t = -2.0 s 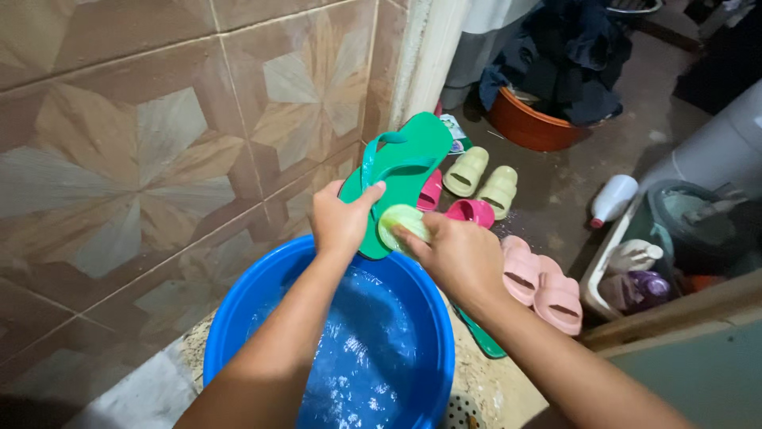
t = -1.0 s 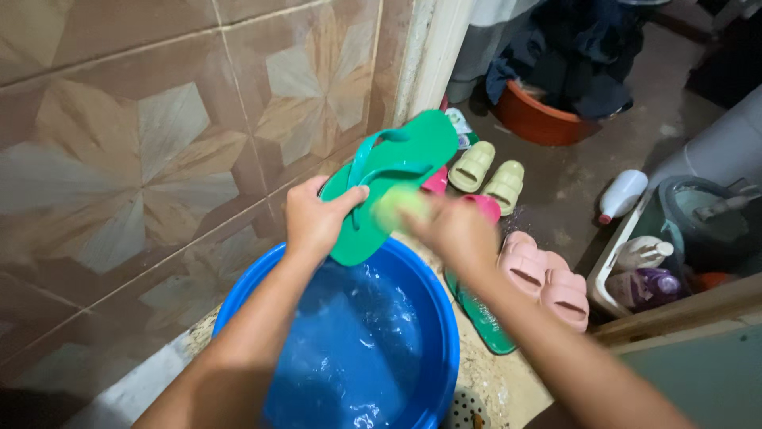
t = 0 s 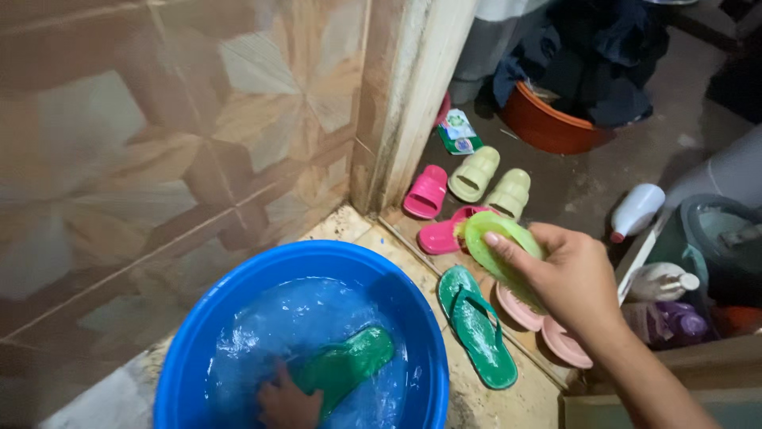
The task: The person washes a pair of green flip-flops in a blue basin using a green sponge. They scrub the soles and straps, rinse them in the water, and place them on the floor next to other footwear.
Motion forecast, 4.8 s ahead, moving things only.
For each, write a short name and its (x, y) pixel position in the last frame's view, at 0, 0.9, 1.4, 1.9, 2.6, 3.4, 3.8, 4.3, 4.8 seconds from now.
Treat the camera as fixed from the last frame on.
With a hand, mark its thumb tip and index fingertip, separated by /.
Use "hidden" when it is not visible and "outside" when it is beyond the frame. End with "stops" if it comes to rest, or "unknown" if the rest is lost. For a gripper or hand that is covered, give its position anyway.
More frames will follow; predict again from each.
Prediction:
green flip-flop with black sole: (337, 369) (367, 281) (392, 223) (309, 227) (286, 206) (357, 217) (305, 201) (290, 175) (299, 167)
light green scrub brush: (502, 253) (412, 277) (324, 302) (348, 225) (340, 292) (322, 257) (370, 379) (354, 239) (351, 293)
left hand: (323, 393)/(289, 360) (341, 261)/(381, 301) (340, 201)/(398, 252) (274, 196)/(329, 247) (281, 203)/(305, 234) (327, 217)/(352, 238) (313, 221)/(317, 238) (327, 202)/(251, 205) (337, 190)/(273, 203)
right hand: (492, 236)/(504, 254) (407, 278)/(434, 252) (340, 297)/(362, 242) (350, 226)/(373, 204) (373, 276)/(357, 296) (367, 256)/(350, 270) (354, 383)/(360, 393) (370, 227)/(358, 254) (356, 273)/(368, 291)

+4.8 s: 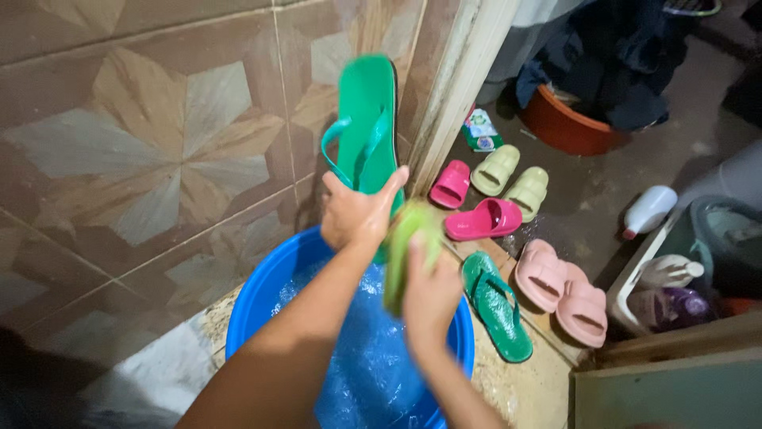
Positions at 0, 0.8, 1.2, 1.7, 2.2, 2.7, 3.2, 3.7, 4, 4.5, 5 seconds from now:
green flip-flop with black sole: (367, 153) (401, 229) (401, 227) (397, 239) (423, 232) (351, 260) (349, 258) (370, 249) (418, 229) (397, 226) (345, 293)
light green scrub brush: (411, 253) (490, 186) (497, 182) (537, 175) (498, 239) (501, 207) (473, 199) (500, 215) (473, 210) (461, 247) (385, 373)
left hand: (400, 171)/(341, 183) (398, 221)/(394, 235) (397, 225)/(391, 238) (393, 234)/(383, 247) (419, 250)/(391, 174) (418, 246)/(428, 221) (425, 238)/(431, 224) (426, 244)/(435, 224) (414, 240)/(423, 228) (387, 244)/(389, 223) (330, 302)/(346, 287)
right hand: (418, 235)/(422, 254) (475, 193)/(487, 192) (483, 182)/(493, 183) (523, 180)/(536, 198) (485, 215)/(478, 220) (516, 175)/(518, 213) (495, 188)/(494, 197) (518, 186)/(510, 205) (489, 189)/(486, 206) (474, 219)/(472, 245) (400, 344)/(393, 351)

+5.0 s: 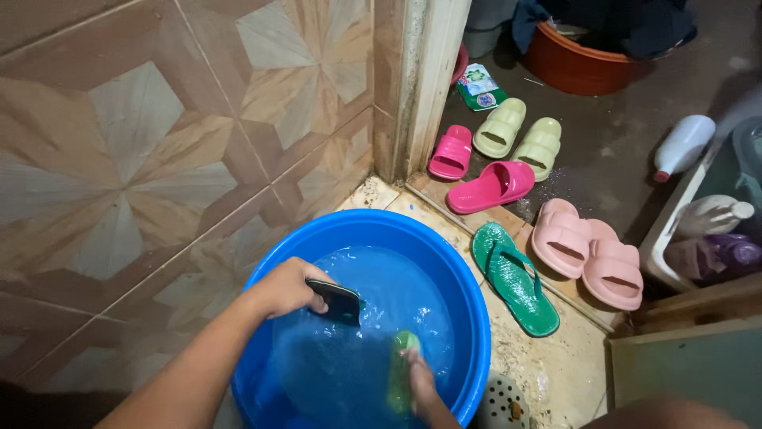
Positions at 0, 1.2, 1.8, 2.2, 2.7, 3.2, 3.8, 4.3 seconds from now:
green flip-flop with black sole: (336, 300) (332, 267) (335, 255) (336, 255) (345, 218) (282, 209) (303, 199) (302, 208)
light green scrub brush: (402, 369) (402, 366) (378, 268) (421, 301) (381, 302) (437, 342) (377, 251) (407, 266)
left hand: (320, 313)/(337, 293) (293, 259)/(314, 250) (313, 244)/(326, 238) (290, 232)/(302, 227) (304, 224)/(285, 158) (271, 162)/(257, 195) (317, 166)/(264, 189) (278, 161)/(307, 186)
right hand: (415, 338)/(410, 346) (419, 333)/(403, 342) (404, 250)/(395, 276) (447, 279)/(421, 306) (410, 261)/(390, 263) (409, 312)/(400, 326) (407, 235)/(397, 261) (442, 256)/(424, 263)

